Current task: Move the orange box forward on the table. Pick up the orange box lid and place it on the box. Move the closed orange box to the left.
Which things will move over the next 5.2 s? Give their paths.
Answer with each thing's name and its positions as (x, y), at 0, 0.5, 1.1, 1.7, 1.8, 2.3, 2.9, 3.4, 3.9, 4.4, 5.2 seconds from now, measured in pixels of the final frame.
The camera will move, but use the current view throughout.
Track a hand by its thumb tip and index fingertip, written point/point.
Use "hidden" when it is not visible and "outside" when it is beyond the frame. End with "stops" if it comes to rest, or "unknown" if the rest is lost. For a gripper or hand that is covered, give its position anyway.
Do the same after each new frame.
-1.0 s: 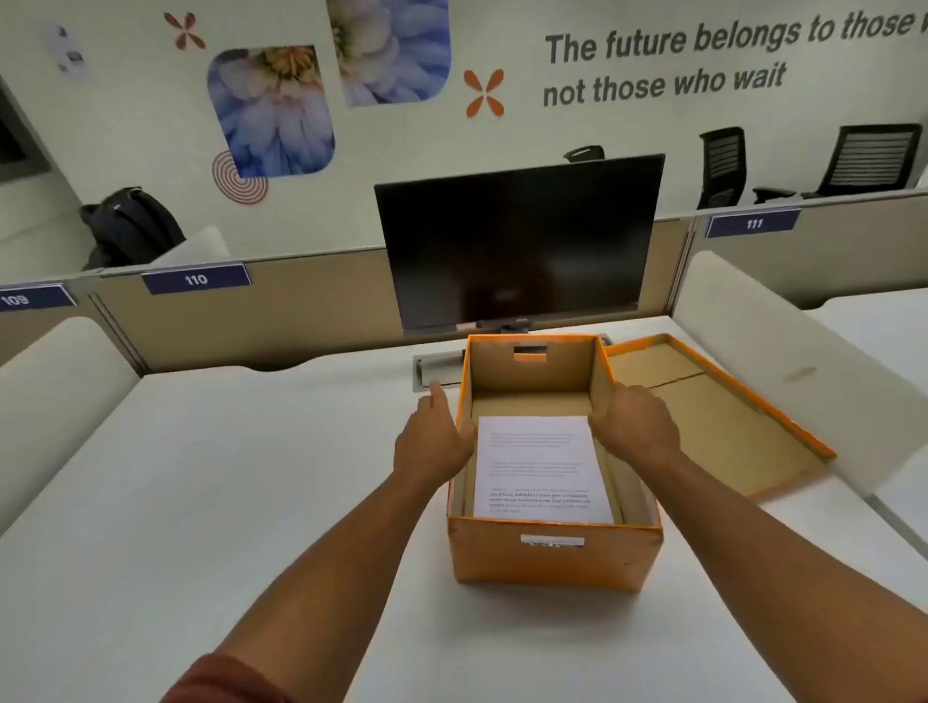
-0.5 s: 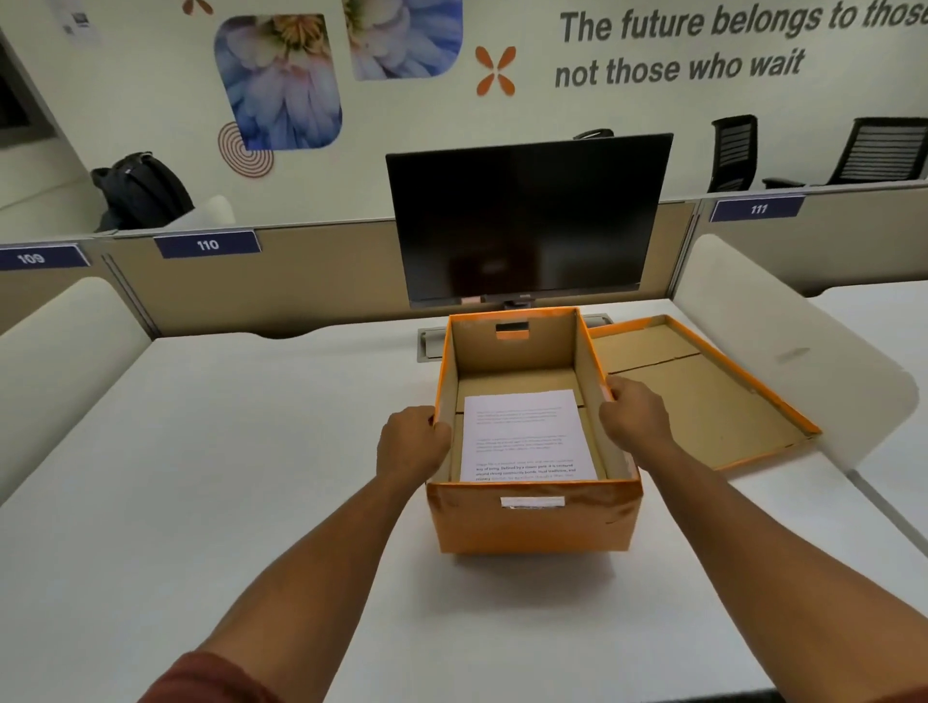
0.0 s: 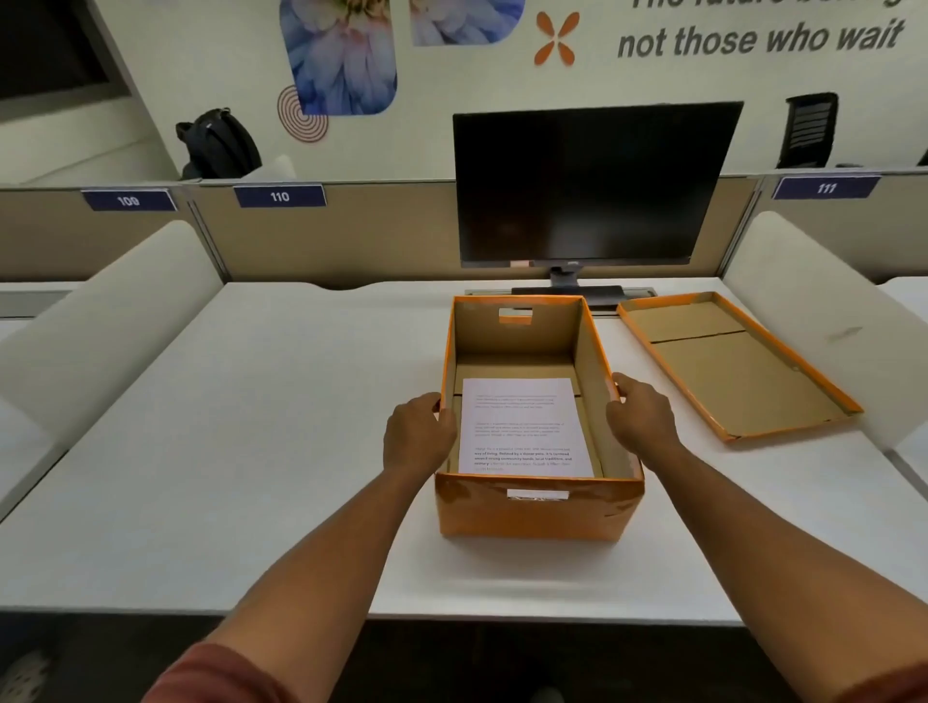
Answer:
orange box lid: (737, 365) (737, 365) (737, 365) (739, 345) (729, 339) (690, 265) (654, 209) (582, 278) (543, 356) (536, 371) (531, 380)
left hand: (448, 404)/(448, 414) (543, 349)/(533, 334) (704, 351)/(698, 358) (724, 368)/(715, 385) (729, 358)/(724, 381) (695, 308)/(708, 334) (607, 284)/(595, 298) (483, 327)/(496, 344) (455, 365)/(456, 390) (444, 384)/(447, 407) (448, 405)/(448, 435)
right hand: (615, 400)/(612, 377) (666, 391)/(668, 374) (727, 422)/(725, 413) (745, 406)/(752, 408) (752, 397)/(759, 400) (794, 308)/(801, 316) (894, 227)/(873, 229) (756, 320)/(734, 315) (651, 402)/(645, 412) (640, 413)/(640, 412) (630, 427)/(626, 426)

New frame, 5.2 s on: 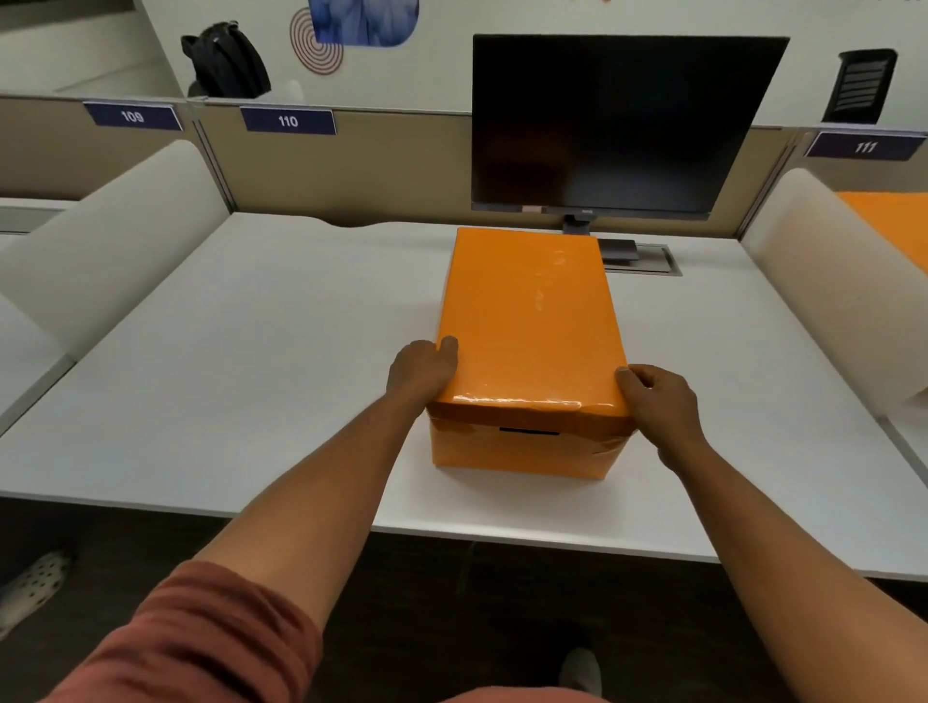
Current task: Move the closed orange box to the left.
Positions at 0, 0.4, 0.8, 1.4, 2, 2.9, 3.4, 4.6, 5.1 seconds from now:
orange cardboard box: (525, 439) (525, 439) (525, 439) (525, 439) (532, 432) (509, 398) (398, 337) (126, 296) (118, 295)
orange box lid: (531, 322) (529, 322) (528, 332) (529, 346) (530, 328) (513, 299) (402, 246) (167, 225) (151, 223)
left hand: (445, 335)/(443, 366) (460, 285)/(433, 278) (480, 257)/(458, 246) (470, 247)/(456, 236) (454, 275)/(451, 294) (437, 308)/(424, 334) (320, 273)/(315, 289) (126, 246)/(113, 232) (142, 254)/(136, 238)
right hand: (623, 366)/(620, 368) (607, 304)/(614, 300) (580, 261)/(585, 253) (571, 241)/(575, 259) (614, 297)/(601, 307) (593, 316)/(591, 325) (475, 259)/(474, 264) (227, 240)/(232, 247) (201, 238)/(233, 235)

